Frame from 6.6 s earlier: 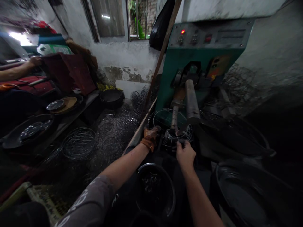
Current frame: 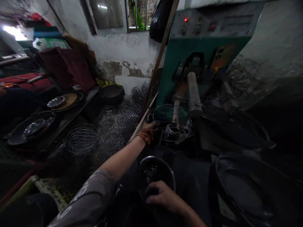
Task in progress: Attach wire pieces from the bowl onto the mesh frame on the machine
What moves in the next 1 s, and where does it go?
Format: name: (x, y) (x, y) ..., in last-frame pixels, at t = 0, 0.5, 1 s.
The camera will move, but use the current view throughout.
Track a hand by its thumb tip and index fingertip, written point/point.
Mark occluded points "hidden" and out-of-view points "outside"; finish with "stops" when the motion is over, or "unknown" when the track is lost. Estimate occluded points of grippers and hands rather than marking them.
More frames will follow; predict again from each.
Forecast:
right hand: (148, 202)/(143, 196) (177, 142)/(178, 143) (176, 135)/(177, 138)

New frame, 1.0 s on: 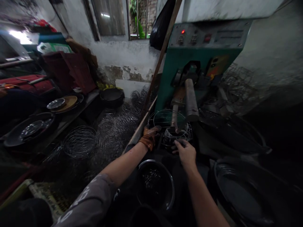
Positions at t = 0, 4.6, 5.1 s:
right hand: (174, 139)/(175, 141) (176, 135)/(176, 137) (156, 176)/(151, 172)

